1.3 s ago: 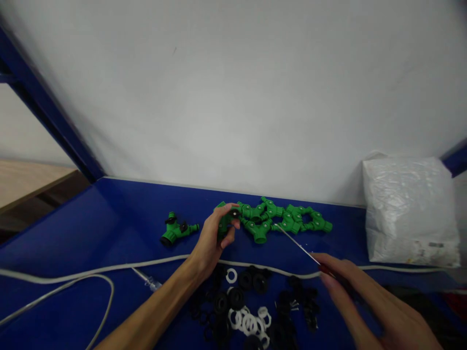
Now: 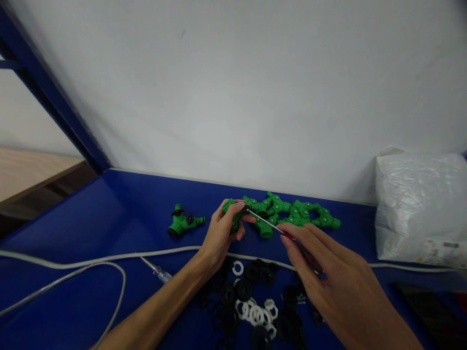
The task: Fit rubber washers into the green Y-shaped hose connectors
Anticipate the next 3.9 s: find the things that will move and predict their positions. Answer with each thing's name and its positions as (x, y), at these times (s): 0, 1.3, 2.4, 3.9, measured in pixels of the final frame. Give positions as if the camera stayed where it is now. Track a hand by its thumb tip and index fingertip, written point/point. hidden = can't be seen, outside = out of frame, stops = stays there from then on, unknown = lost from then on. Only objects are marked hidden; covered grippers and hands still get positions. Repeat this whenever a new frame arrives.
red-handled screwdriver: (289, 236) (272, 221) (271, 217) (269, 216)
left hand: (244, 200)/(246, 204) (244, 201)/(243, 207) (244, 203)/(246, 209) (245, 205)/(243, 216)
right hand: (295, 247)/(274, 233) (311, 254)/(273, 230) (318, 248)/(276, 226) (304, 222)/(282, 222)

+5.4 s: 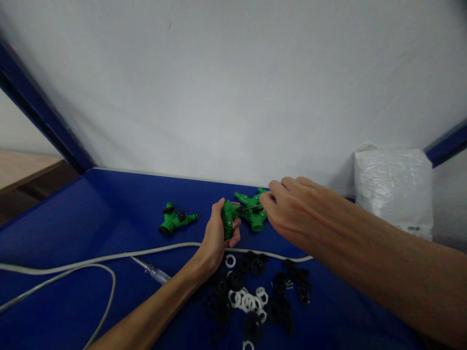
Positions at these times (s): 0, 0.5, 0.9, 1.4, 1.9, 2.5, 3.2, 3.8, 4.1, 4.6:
red-handled screwdriver: (260, 205) (271, 207) (270, 210) (265, 207) (259, 214) (272, 214) (264, 213) (266, 215) (266, 213) (276, 214)
right hand: (278, 204)/(276, 215) (281, 217)/(272, 224) (280, 220)/(262, 219) (278, 214)/(278, 218) (278, 226)/(271, 226) (277, 219)/(273, 223) (289, 225)/(272, 221) (274, 221)/(263, 219) (276, 223)/(265, 225) (272, 216)/(267, 216)

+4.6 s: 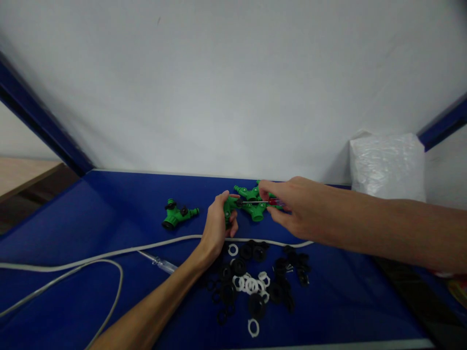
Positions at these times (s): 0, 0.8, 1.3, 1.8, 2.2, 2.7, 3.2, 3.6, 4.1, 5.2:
red-handled screwdriver: (273, 202) (271, 202) (257, 206) (260, 204) (270, 202) (266, 207) (258, 205) (268, 207) (275, 212) (309, 299)
right hand: (270, 205)/(265, 205) (260, 203)/(260, 214) (275, 211)/(263, 211) (267, 208)/(259, 214) (258, 208)/(260, 213) (279, 212)/(265, 211) (277, 214)/(263, 214) (259, 208)/(257, 221) (261, 206)/(259, 214) (294, 294)/(290, 288)

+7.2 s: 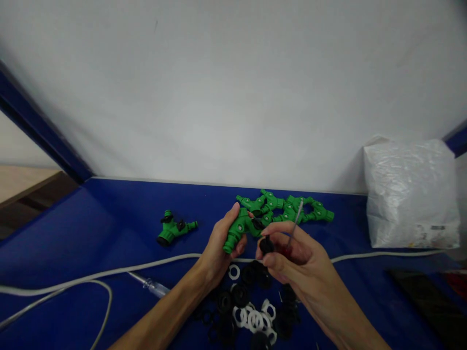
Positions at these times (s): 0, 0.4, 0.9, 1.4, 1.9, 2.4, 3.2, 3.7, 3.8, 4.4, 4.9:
green Y-shaped hose connector: (241, 226) (238, 226) (239, 232) (241, 224) (243, 225) (245, 226) (247, 216) (238, 208) (238, 207) (240, 215) (247, 216)
red-handled screwdriver: (288, 245) (274, 237) (269, 246) hidden hidden hidden (316, 255) (314, 261) (313, 263) (310, 272) (283, 247)
small black valve knob: (266, 246) (251, 227) (247, 232) (252, 232) (255, 235) (256, 235) (265, 230) (254, 226) (252, 226) (238, 221) (247, 227)
small silver screw: (322, 349) (322, 349) (322, 349) (322, 349) (322, 349) (322, 349) (322, 349) (300, 307) (296, 299) (271, 250) (251, 234)
left hand: (240, 203)/(253, 222) (241, 203)/(249, 222) (243, 207)/(248, 220) (249, 212)/(249, 217) (255, 219)/(253, 215) (255, 222)/(255, 217) (261, 224)/(257, 220) (249, 217)/(242, 222) (249, 215)/(238, 224) (241, 212)/(253, 214) (248, 218)/(254, 221)
right hand: (258, 253)/(261, 236) (246, 235)/(247, 221) (247, 238)/(238, 223) (256, 241)/(246, 243) (257, 236)/(250, 252) (255, 241)/(256, 259) (285, 244)/(287, 265) unknown

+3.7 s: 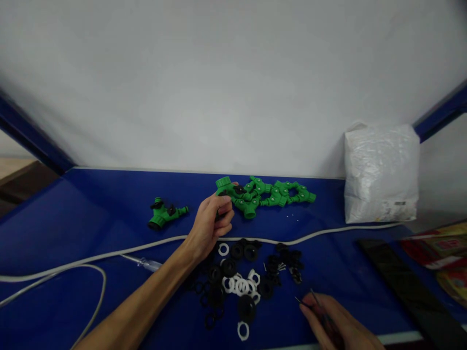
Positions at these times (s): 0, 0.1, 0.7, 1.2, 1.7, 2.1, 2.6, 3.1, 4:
green Y-shaped hose connector: (225, 190) (225, 189) (227, 196) (234, 197) (234, 197) (234, 197) (234, 198) (234, 196) (214, 201)
red-handled screwdriver: (292, 232) (291, 233) (287, 240) (265, 221) (264, 219) (260, 223) (257, 224) (259, 218) (273, 216)
small black valve knob: (241, 206) (238, 206) (225, 201) (234, 207) (236, 208) (236, 208) (235, 208) (236, 207) (216, 206)
small silver screw: (279, 270) (275, 264) (254, 225) (236, 211) (238, 211) (238, 210) hidden hidden (213, 205)
left hand: (235, 197)/(230, 203) (235, 195)/(226, 204) (227, 193)/(239, 195) (235, 198)/(241, 202) (235, 201)/(234, 206) (235, 200)/(233, 209) (235, 200)/(233, 210) (237, 196)/(234, 212) (209, 182)/(227, 190)

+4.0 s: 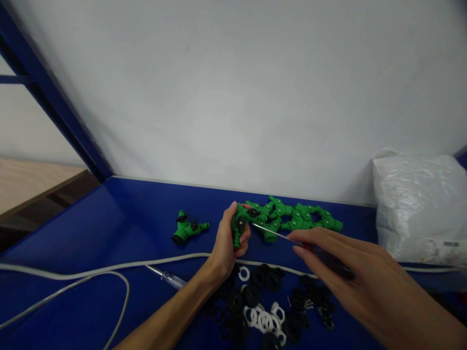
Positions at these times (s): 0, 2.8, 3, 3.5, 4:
red-handled screwdriver: (308, 246) (265, 229) (267, 227) (273, 226) (277, 229)
left hand: (237, 201)/(251, 210) (241, 206)/(252, 221) (240, 208)/(250, 225) (244, 209)/(248, 229) (247, 210)/(252, 229)
right hand: (297, 247)/(282, 239) (296, 241)/(265, 229) (286, 232)/(280, 239) (299, 236)/(286, 242) (295, 238)/(291, 246)

